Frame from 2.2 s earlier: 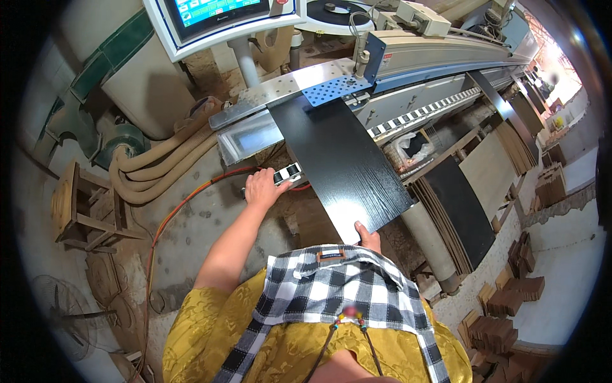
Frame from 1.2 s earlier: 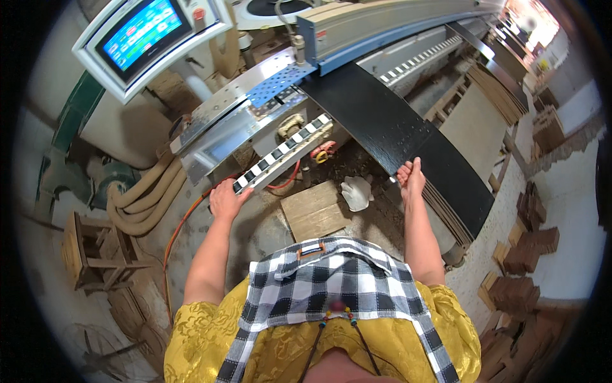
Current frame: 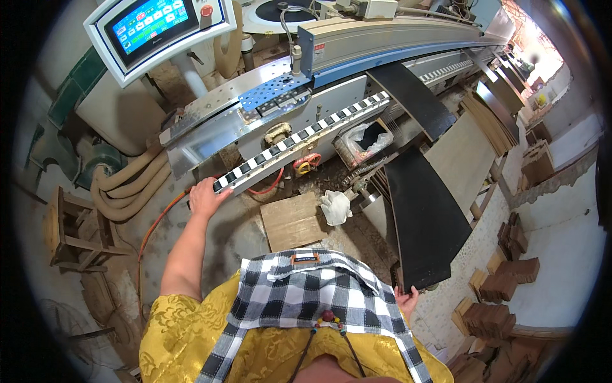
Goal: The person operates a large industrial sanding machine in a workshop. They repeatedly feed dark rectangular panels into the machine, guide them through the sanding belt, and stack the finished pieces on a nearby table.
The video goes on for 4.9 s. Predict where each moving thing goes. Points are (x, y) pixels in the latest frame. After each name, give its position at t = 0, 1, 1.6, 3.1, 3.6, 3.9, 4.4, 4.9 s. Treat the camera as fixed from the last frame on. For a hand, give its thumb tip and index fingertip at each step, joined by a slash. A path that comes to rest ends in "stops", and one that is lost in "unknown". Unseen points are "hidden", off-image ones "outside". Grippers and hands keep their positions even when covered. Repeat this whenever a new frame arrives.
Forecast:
black wood-grain panel: (419, 218) (314, 182) (247, 174) (432, 87) stops
black wood-grain panel: (449, 213) (449, 213) (449, 213) (449, 213) (432, 202) (428, 201) (428, 199) (417, 231)
right hand: (413, 284)/(410, 284) (357, 254)/(359, 245) (295, 233)/(298, 225) (405, 191)/(398, 192) (445, 256)/(450, 262) (440, 263)/(442, 267) (431, 256)/(427, 258) (404, 293)/(406, 288)

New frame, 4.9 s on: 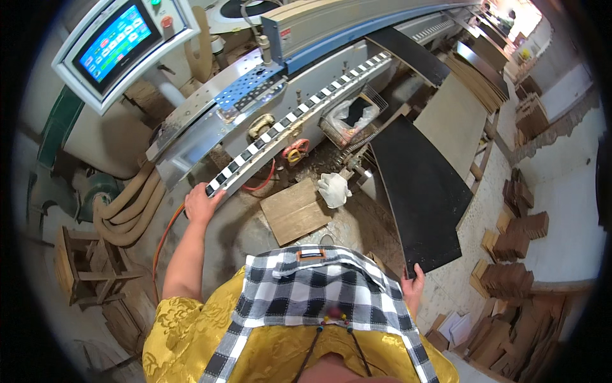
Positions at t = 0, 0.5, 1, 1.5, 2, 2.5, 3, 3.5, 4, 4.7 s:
black wood-grain panel: (419, 201) (364, 162) (256, 165) (247, 166) (294, 134) (341, 109) (402, 66) stops
black wood-grain panel: (449, 182) (449, 182) (449, 182) (449, 182) (449, 182) (449, 182) (430, 166) (421, 172) (374, 209) (248, 175)
left hand: (222, 193)/(206, 188) (224, 192)/(208, 190) (227, 191)/(210, 191) (227, 192)/(211, 191) (226, 194)/(210, 190) (236, 190)/(229, 176) (359, 162)/(358, 141) (359, 165)/(356, 153) (310, 187)/(305, 183) (253, 198)/(257, 198)
right hand: (416, 266)/(417, 261) (401, 250)/(402, 236) (308, 225)/(305, 219) (293, 223)/(296, 220) (330, 186)/(331, 187) (386, 159)/(377, 167) (450, 220)/(460, 221) (451, 230)/(453, 232) (432, 264)/(424, 264) (335, 215)/(328, 222)

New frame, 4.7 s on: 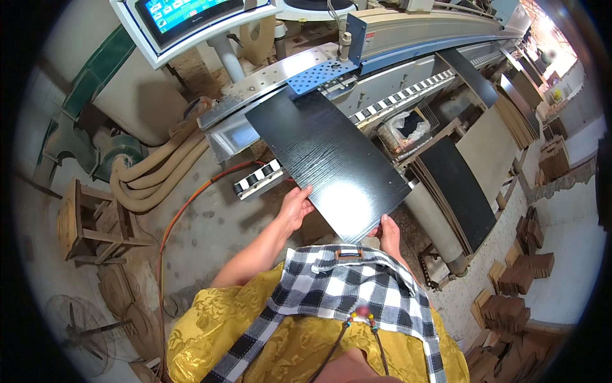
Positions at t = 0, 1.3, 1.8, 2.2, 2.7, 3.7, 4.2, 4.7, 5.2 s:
black wood-grain panel: (330, 161) (383, 135) (435, 125) (468, 91) stops
black wood-grain panel: (460, 190) (460, 190) (460, 190) (461, 191) (445, 206) (339, 158) (327, 155) (345, 150) (387, 133)
left hand: (309, 186)/(312, 187) (336, 159)/(341, 169) (365, 147)/(374, 155) (412, 172)/(404, 167) (389, 185)/(383, 183) (311, 177)/(313, 179) (292, 181)/(302, 188) (300, 174)/(309, 182) (332, 153)/(337, 163)
right hand: (385, 216)/(376, 223) (431, 236)/(421, 237) (465, 265)/(465, 265) (470, 251)/(471, 255) (462, 273)/(451, 277) (387, 214)/(378, 225) (359, 222)/(354, 237) (404, 228)/(389, 236) (423, 242)/(412, 245)

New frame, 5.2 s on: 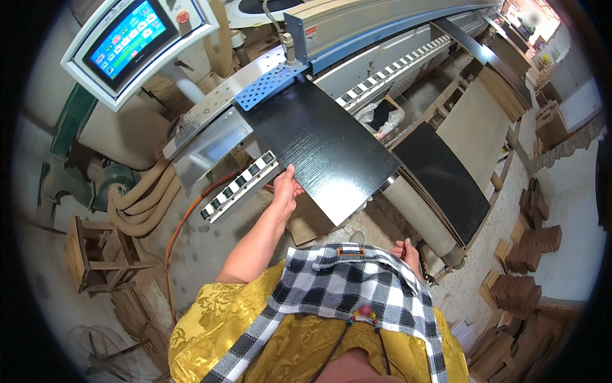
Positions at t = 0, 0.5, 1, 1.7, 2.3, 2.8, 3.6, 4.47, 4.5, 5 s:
black wood-grain panel: (321, 146) (384, 116) (436, 84) (436, 84) (436, 84) (436, 84) (436, 84) hidden hidden hidden
black wood-grain panel: (444, 178) (444, 178) (447, 180) (409, 222) (304, 173) (266, 179) (272, 177) (398, 115) (403, 113) (475, 77)
left hand: (292, 163)/(300, 172) (322, 139)/(332, 148) (393, 166)/(386, 158) (350, 196)/(346, 196) (284, 180)/(284, 185) (274, 201)/(283, 210) (277, 195)/(284, 206) (328, 143)/(336, 154) (331, 144)/(338, 155) (393, 168)/(384, 156)
right hand: (409, 239)/(397, 243) (453, 253)/(448, 252) (464, 236)/(468, 238) (448, 276)/(438, 280) (379, 218)/(371, 226) (345, 221)/(338, 232) (387, 254)/(381, 258) (442, 258)/(436, 257) (445, 258)/(441, 257) (463, 235)/(469, 238)

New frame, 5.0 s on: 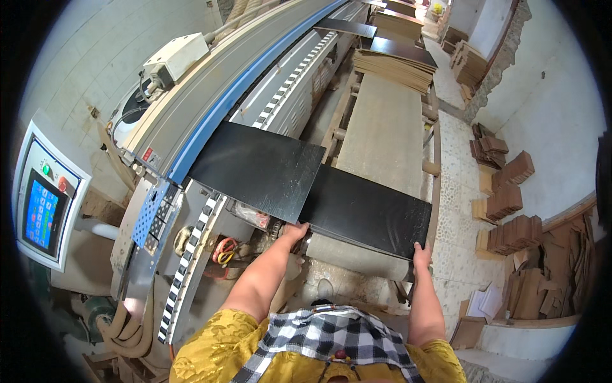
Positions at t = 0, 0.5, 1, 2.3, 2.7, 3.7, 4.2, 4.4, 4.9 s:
black wood-grain panel: (365, 211) (356, 235) (309, 276) (185, 302) (184, 300) (180, 306) (177, 310) stops
left hand: (308, 224)/(296, 215) (291, 252)/(284, 247) (228, 279)/(226, 275) (186, 303)/(195, 310) (186, 303)/(194, 311) (185, 305)/(193, 312) (185, 305)/(194, 310) (186, 304)/(194, 310) (188, 300)/(196, 310)
right hand: (417, 245)/(427, 241) (423, 272)/(423, 274) (399, 290)/(392, 293) (258, 313)/(263, 322) (258, 312)/(263, 322) (259, 311)/(264, 320) (260, 311)/(264, 319) (260, 308)/(262, 315) (278, 269)/(278, 276)

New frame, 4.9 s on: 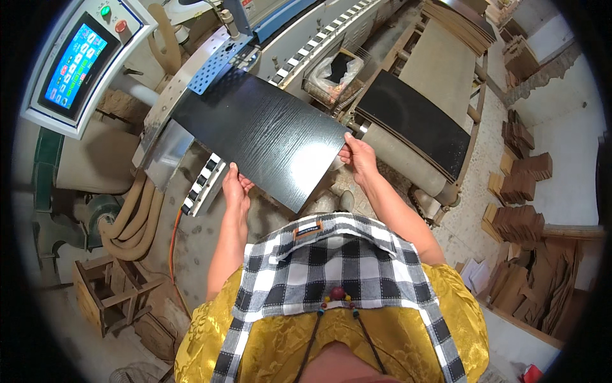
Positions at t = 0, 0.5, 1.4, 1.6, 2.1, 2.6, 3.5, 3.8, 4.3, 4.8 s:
black wood-grain panel: (260, 134) (264, 128) (278, 112) (284, 105) (320, 73) outside stops
black wood-grain panel: (416, 122) (416, 122) (416, 122) (416, 122) (416, 122) (416, 122) (417, 125) (410, 131) (390, 163) (290, 137)
left hand: (232, 162)/(238, 175) (228, 164)/(235, 174) (234, 155)/(242, 162) (240, 145)/(250, 150) (268, 108)/(275, 117) (342, 117)/(341, 116) (357, 120)/(350, 105) (352, 127)/(344, 115) (316, 155)/(314, 150) (249, 154)/(249, 153)
right hand: (345, 137)/(342, 145) (314, 176)/(314, 185) (327, 163)/(322, 174) (349, 161)/(342, 167) (412, 169)/(405, 173) (457, 184)/(455, 183) (456, 163)/(466, 164) (452, 172)/(455, 175) (448, 202)/(442, 210) (377, 164)/(370, 170)

